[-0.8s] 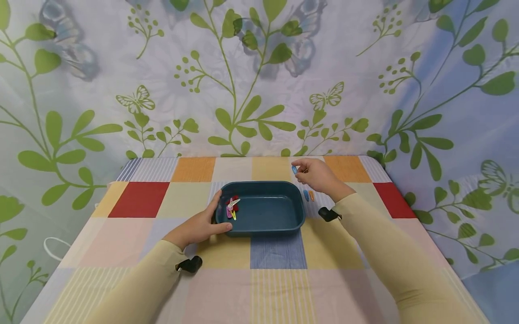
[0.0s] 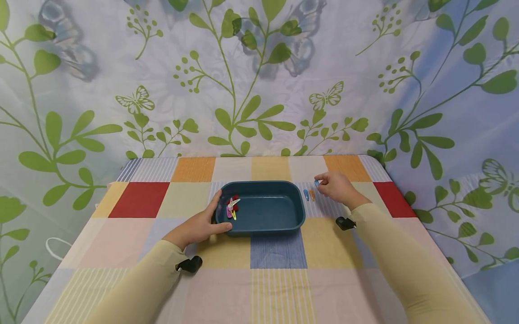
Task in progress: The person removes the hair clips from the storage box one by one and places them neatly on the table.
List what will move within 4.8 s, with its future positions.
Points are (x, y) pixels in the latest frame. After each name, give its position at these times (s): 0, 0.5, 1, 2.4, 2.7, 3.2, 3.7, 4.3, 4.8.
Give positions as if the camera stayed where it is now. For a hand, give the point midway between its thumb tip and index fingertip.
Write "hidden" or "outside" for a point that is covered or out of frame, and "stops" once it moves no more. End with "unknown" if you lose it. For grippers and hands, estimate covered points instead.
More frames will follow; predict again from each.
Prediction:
blue hair clip: (317, 183) (316, 190) (317, 192) stops
right hand: (321, 183) (321, 189) (320, 192) (321, 194) (321, 195) (321, 195) (321, 195) (321, 194) (304, 177)

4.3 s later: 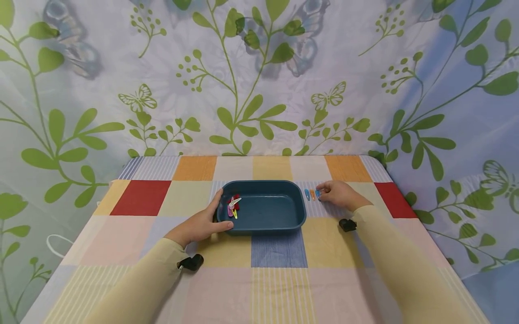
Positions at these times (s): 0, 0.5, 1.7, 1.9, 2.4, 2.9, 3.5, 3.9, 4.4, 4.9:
right hand: (323, 194) (305, 177) (243, 191) (240, 193) (236, 199) (237, 202) (239, 207) stops

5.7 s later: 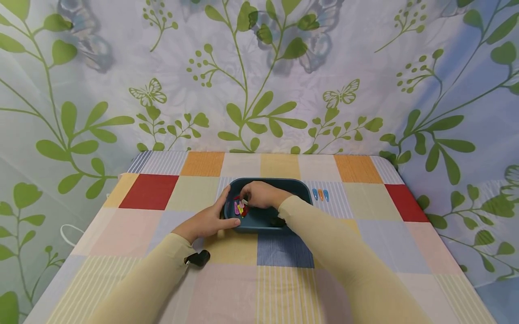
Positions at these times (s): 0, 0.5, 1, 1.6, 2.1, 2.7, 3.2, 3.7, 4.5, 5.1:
white hair clip: (245, 202) (247, 186) (276, 169) (316, 170) (331, 183) (333, 190) (332, 193) stops
right hand: (247, 202) (250, 186) (278, 170) (318, 171) (334, 182) (336, 192) (335, 194) stops

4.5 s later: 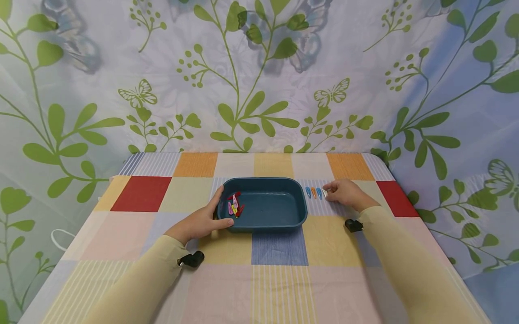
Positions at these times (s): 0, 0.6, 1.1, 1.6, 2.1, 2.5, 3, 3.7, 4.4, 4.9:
right hand: (329, 194) (329, 194) (329, 194) (329, 195) (329, 194) (330, 184) (297, 170) (260, 184) (247, 198) (244, 209)

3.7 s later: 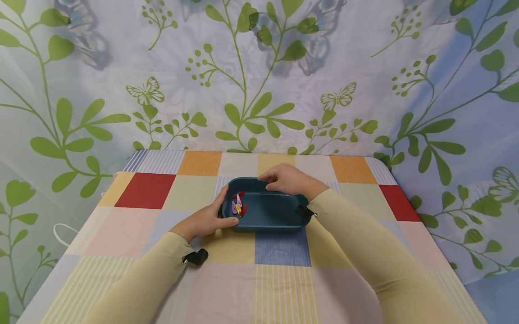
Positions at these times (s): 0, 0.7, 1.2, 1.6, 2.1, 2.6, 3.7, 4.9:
right hand: (266, 184) (252, 198) (249, 209) (249, 213) stops

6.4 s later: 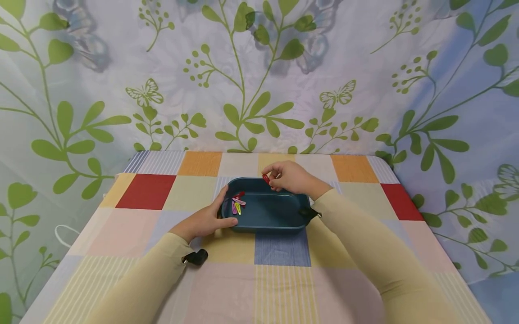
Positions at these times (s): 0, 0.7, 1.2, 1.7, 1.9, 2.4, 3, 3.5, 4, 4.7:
red hair clip: (266, 179) (313, 172) (335, 180) (335, 189) (335, 191) stops
right hand: (269, 179) (316, 173) (339, 182) (339, 191) (339, 192) stops

